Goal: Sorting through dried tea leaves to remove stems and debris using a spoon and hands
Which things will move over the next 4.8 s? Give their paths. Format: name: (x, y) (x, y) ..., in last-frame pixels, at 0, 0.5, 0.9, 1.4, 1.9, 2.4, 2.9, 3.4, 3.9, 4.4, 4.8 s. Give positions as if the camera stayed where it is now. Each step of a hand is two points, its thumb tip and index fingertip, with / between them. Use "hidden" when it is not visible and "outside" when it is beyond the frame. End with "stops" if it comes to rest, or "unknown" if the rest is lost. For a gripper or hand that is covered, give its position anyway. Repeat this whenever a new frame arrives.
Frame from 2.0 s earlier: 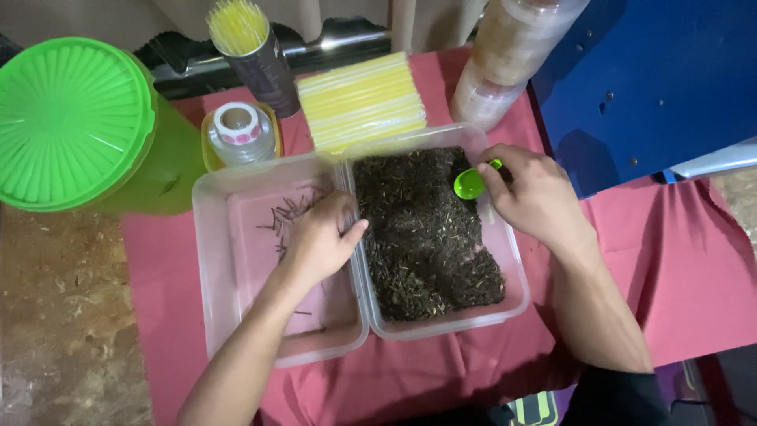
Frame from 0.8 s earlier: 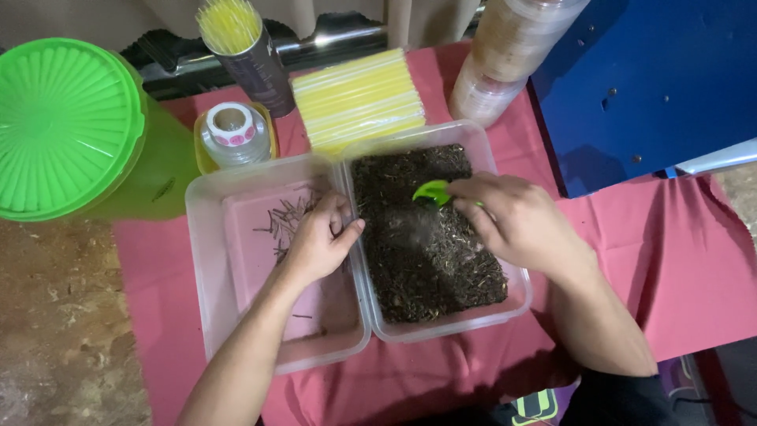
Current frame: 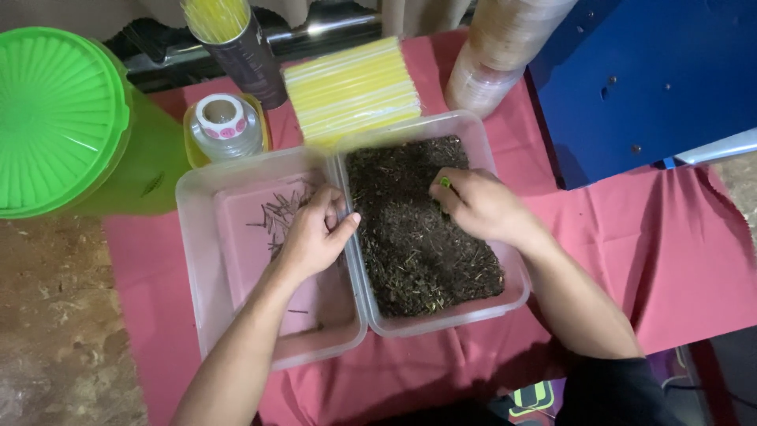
green plastic spoon: (444, 186) (429, 186) (418, 193) (438, 185) (465, 195) (463, 173) (462, 182) (466, 187) (445, 210) (429, 186) (442, 195)
right hand: (435, 187)/(440, 200) (447, 186)/(436, 177) (444, 200)/(432, 198) (456, 183)/(449, 178) (469, 178)/(475, 186) (477, 172)/(472, 164) (475, 183)/(473, 182) (479, 191)/(478, 188) (447, 196)/(458, 208) (455, 195)/(446, 183) (456, 190)/(455, 186)

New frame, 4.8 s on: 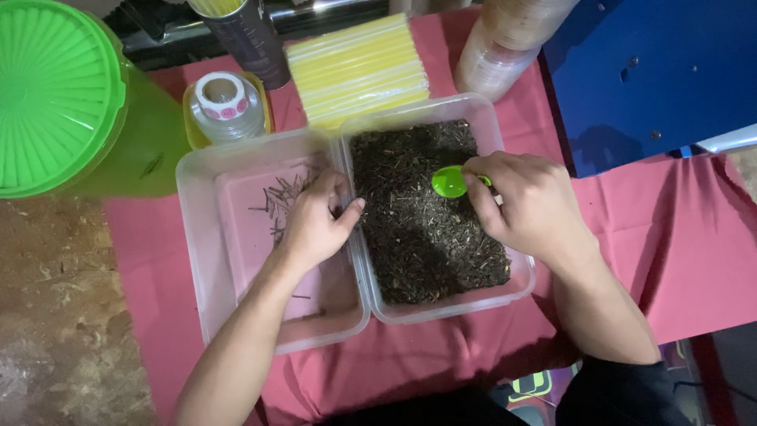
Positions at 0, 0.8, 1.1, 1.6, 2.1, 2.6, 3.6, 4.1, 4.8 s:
green plastic spoon: (452, 181) (450, 176) (439, 176) (428, 188) (391, 226) (424, 200) (417, 177) (417, 187) (451, 165)
left hand: (361, 203)/(347, 191) (405, 201)/(405, 197) (393, 202)/(398, 194) (361, 198)/(362, 191) (323, 213)/(325, 207) (369, 219)/(367, 212) (379, 201)/(381, 191) stops
right hand: (467, 176)/(465, 173) (468, 179)/(460, 169) (460, 185)/(446, 176) (453, 195)/(443, 186) (414, 234)/(400, 225) (438, 198)/(437, 197) (432, 183)/(427, 175) (436, 176)/(428, 173) (460, 168)/(461, 164)

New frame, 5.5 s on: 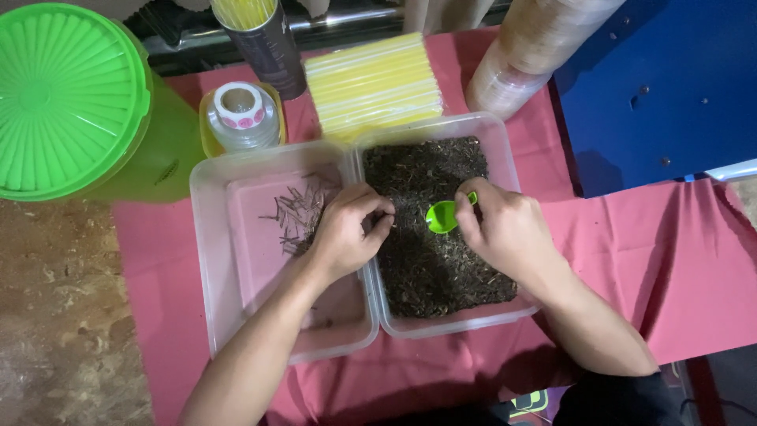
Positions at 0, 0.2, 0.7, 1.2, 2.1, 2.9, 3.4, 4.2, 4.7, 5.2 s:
green plastic spoon: (444, 215) (438, 218) (440, 213) (428, 214) (439, 195) (420, 222) (403, 225) (475, 172) (468, 208) (466, 181)
left hand: (391, 216)/(394, 209) (391, 218)/(394, 211) (398, 220)/(394, 215) (405, 224)/(391, 221) (392, 227)/(391, 224) (384, 204)/(382, 198) (371, 202)/(371, 196) (370, 229)/(359, 231) (377, 236)/(363, 236) (383, 225)/(373, 223)
right hand: (459, 199)/(462, 200) (452, 195)/(449, 199) (466, 189)/(460, 192) (452, 196)/(449, 199) (473, 202)/(461, 200) (441, 224)/(434, 222) (419, 223)/(417, 221) (483, 185)/(481, 177) (459, 206)/(469, 211) (476, 182)/(469, 179)

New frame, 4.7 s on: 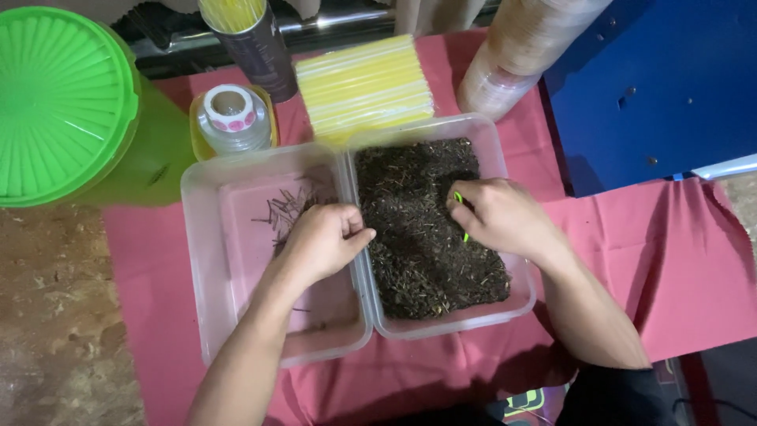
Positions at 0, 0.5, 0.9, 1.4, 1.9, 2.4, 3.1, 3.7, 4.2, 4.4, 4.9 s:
green plastic spoon: (460, 209) (457, 182) (466, 182) (458, 169) (419, 172) (435, 148) (446, 191) (439, 190) (449, 200) (453, 204) (452, 212)
left hand: (371, 238)/(357, 238) (376, 227)/(366, 225) (383, 216)/(379, 222) (378, 214)/(383, 210) (368, 219)/(373, 214) stops
right hand: (451, 207)/(462, 212) (467, 183)/(460, 181) (485, 183)/(483, 176) (470, 173)/(465, 168) (443, 189)/(429, 183) (453, 175)/(446, 162) (475, 199)/(460, 189) (443, 192)/(440, 193) (466, 195)/(453, 199) (478, 206)/(465, 204) (474, 210)/(463, 208)

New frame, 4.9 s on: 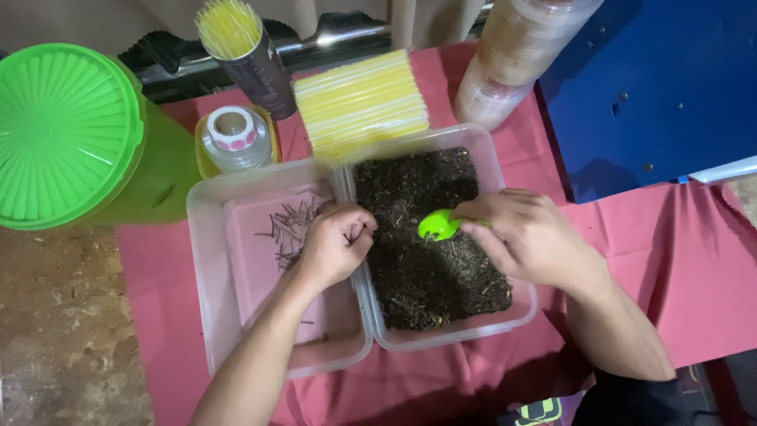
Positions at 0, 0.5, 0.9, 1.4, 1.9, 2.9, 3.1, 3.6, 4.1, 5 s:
green plastic spoon: (442, 224) (479, 235) (455, 218) (431, 242) (448, 219) (393, 295) (394, 281) (428, 239) (470, 213) (467, 201)
left hand: (368, 230)/(371, 230) (368, 229)/(373, 227) (368, 230)/(373, 229) (369, 229)/(373, 228) (367, 228)/(374, 224) (364, 228)/(373, 222) (367, 224)/(371, 220) (364, 216)/(368, 209) (365, 220)/(367, 218) (371, 223)/(374, 219)
right hand: (462, 222)/(454, 219) (484, 207)/(489, 206) (471, 196)/(473, 204) (448, 241)/(434, 240) (466, 216)/(460, 219) (412, 282)/(407, 286) (405, 274)/(411, 273) (446, 236)/(451, 239) (509, 215)/(499, 203) (494, 198)/(490, 184)

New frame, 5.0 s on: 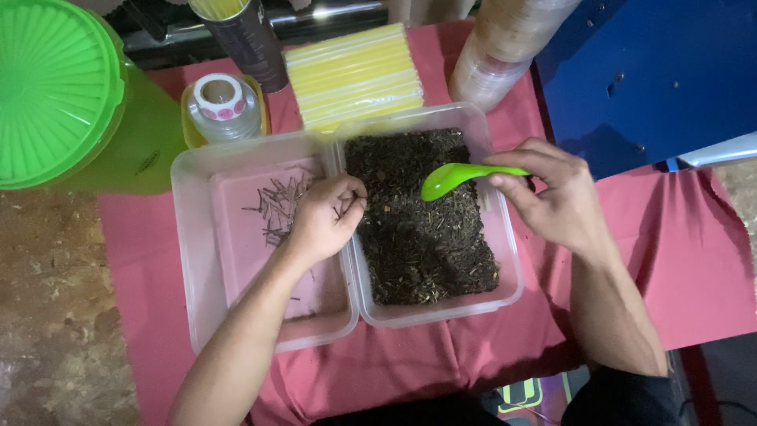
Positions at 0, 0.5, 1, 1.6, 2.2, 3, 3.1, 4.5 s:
green plastic spoon: (459, 176) (460, 168) (440, 205) (477, 181) (460, 211) (468, 194) (449, 206) (473, 195)
left hand: (362, 200)/(364, 196) (364, 201)/(366, 196) (363, 201)/(367, 198) (365, 203)/(362, 204) (364, 202)/(366, 199) (364, 205)/(365, 202) (365, 209)/(367, 205) (383, 221)/(382, 219)
right hand: (486, 174)/(482, 160) (492, 158)/(497, 159) (457, 190)/(457, 179) (501, 161)/(495, 165) (471, 190)/(478, 193) (483, 185)/(481, 187) (466, 195)/(463, 200) (497, 180)/(489, 180)

